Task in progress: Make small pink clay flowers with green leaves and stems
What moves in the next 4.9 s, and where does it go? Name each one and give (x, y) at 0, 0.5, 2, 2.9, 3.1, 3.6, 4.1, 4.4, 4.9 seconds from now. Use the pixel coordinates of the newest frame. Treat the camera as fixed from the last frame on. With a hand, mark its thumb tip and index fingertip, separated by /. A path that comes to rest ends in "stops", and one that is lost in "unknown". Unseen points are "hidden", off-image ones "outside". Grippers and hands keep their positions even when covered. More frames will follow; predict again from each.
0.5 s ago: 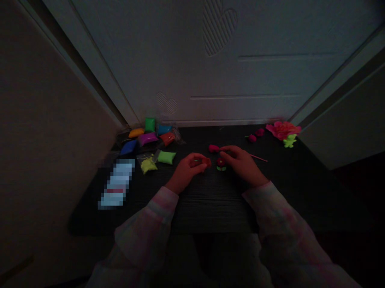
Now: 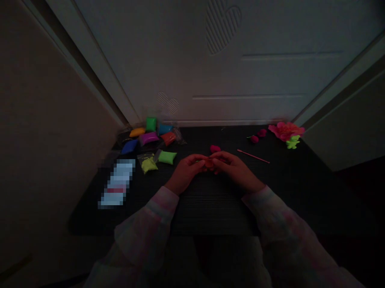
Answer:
orange clay piece: (208, 163) (209, 162) (233, 87) (238, 94) (241, 90) (236, 84) (237, 83) (224, 83) (240, 94)
left hand: (207, 162)/(208, 159) (207, 161)/(208, 157) (218, 75)/(226, 74) (227, 92)/(232, 65) (231, 102)/(239, 70) (239, 103)/(239, 59) (237, 106)/(234, 63) (219, 89)/(221, 61) (237, 108)/(249, 70)
right hand: (212, 162)/(209, 159) (213, 161)/(211, 156) (242, 92)/(241, 83) (248, 115)/(245, 108) (252, 108)/(269, 84) (244, 104)/(257, 72) (243, 97)/(254, 74) (240, 104)/(236, 89) (237, 110)/(243, 69)

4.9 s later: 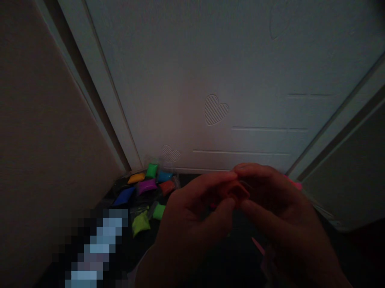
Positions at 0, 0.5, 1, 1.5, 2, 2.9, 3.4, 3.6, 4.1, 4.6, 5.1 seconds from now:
orange clay piece: (236, 192) (231, 192) (232, 192) (232, 194) (235, 197) (240, 215) (224, 189) (228, 192) (231, 199) (226, 189) (233, 199)
left hand: (235, 202)/(241, 179) (235, 203)/(240, 174) (237, 204)/(243, 174) (232, 204)/(232, 188) (236, 204)/(237, 186) (239, 233)/(243, 203) (233, 204)/(226, 173) (230, 209)/(230, 174) (230, 209)/(237, 182) (237, 204)/(219, 176) (230, 212)/(231, 181)
right hand: (235, 201)/(236, 174) (247, 196)/(243, 189) (239, 197)/(241, 183) (243, 202)/(232, 189) (248, 206)/(239, 190) (248, 225)/(244, 203) (248, 210)/(243, 185) (242, 211)/(242, 192) (241, 212)/(244, 196) (238, 205)/(236, 183) (233, 214)/(236, 191)

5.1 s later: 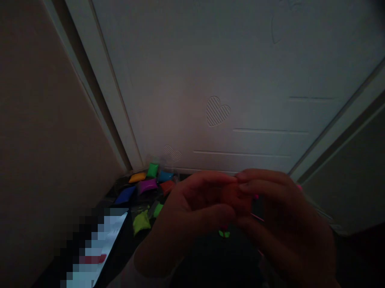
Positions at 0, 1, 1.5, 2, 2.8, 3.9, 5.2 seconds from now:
orange clay piece: (236, 199) (245, 200) (243, 213) (242, 217) (238, 213) (254, 239) (232, 225)
left hand: (233, 212)/(234, 182) (235, 217)/(242, 181) (234, 223)/(241, 193) (235, 234)/(239, 198) (253, 237)/(252, 209) (223, 242)/(238, 228) (259, 256)/(254, 239)
right hand: (235, 214)/(239, 191) (243, 210)/(245, 186) (241, 223)/(240, 198) (241, 222)/(234, 199) (244, 218)/(236, 204) (247, 232)/(233, 218) (241, 236)/(216, 213)

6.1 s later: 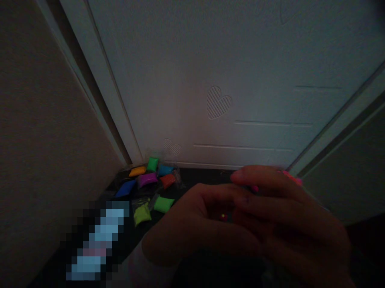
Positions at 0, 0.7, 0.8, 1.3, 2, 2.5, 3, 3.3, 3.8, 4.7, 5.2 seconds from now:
orange clay piece: (250, 223) (236, 202) (240, 203) (248, 203) (245, 200) (253, 214) (248, 198) (248, 198) (247, 206) (237, 205) (237, 206)
left hand: (263, 237)/(267, 217) (264, 226)/(253, 196) (260, 222)/(256, 198) (252, 222)/(251, 195) (258, 223)/(254, 199) (253, 235)/(247, 198) (256, 213)/(247, 186) (258, 215)/(249, 187) (251, 223)/(256, 199) (267, 230)/(258, 195) (269, 231)/(258, 211)
right hand: (248, 223)/(236, 211) (244, 214)/(233, 203) (247, 216)/(237, 202) (274, 214)/(268, 213) (266, 213)/(259, 212) (279, 230)/(264, 223) (254, 206)/(247, 194) (247, 204)/(242, 193) (253, 213)/(245, 201) (241, 210)/(231, 198) (244, 213)/(231, 197)

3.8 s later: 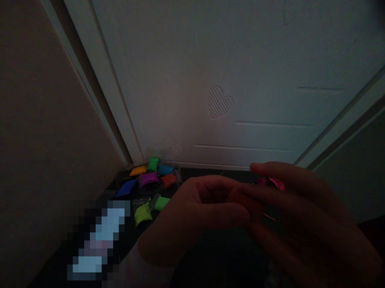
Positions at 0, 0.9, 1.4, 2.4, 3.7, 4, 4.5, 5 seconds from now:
orange clay piece: (245, 202) (236, 201) (235, 202) (237, 203) (242, 198) (242, 197) (242, 201) (238, 202)
left hand: (249, 219)/(255, 196) (265, 225)/(256, 192) (267, 226)/(256, 207) (266, 229)/(261, 214) (260, 231)/(248, 181) (263, 221)/(253, 188) (266, 225)/(251, 183) (266, 224)/(260, 195)
right hand: (251, 210)/(244, 197) (240, 207)/(230, 194) (243, 209)/(229, 193) (240, 206)/(232, 190) (239, 205)/(238, 191) (239, 202)/(237, 193) (247, 206)/(238, 195) (241, 207)/(232, 197)

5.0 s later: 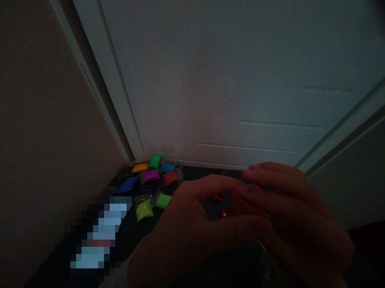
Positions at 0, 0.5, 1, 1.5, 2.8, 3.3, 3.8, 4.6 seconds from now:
orange clay piece: (245, 204) (241, 206) (244, 207) (246, 196) (218, 187) (213, 212) (223, 221) (223, 222)
small pink clay flower with green leaves: (224, 214) (224, 214) (224, 214) (224, 214) (224, 214) (227, 222) (236, 214) (232, 216)
left hand: (275, 227)/(268, 198) (271, 228)/(263, 203) (272, 229)/(265, 203) (247, 217)/(242, 179) (220, 192)/(218, 180) (215, 217)/(212, 206) (225, 230)/(221, 215) (225, 229)/(221, 215)
right hand: (247, 209)/(239, 198) (251, 213)/(243, 203) (247, 210)/(239, 199) (260, 203)/(261, 190) (243, 196)/(238, 190) (224, 213)/(227, 213) (233, 211)/(234, 203) (230, 216)/(230, 206)

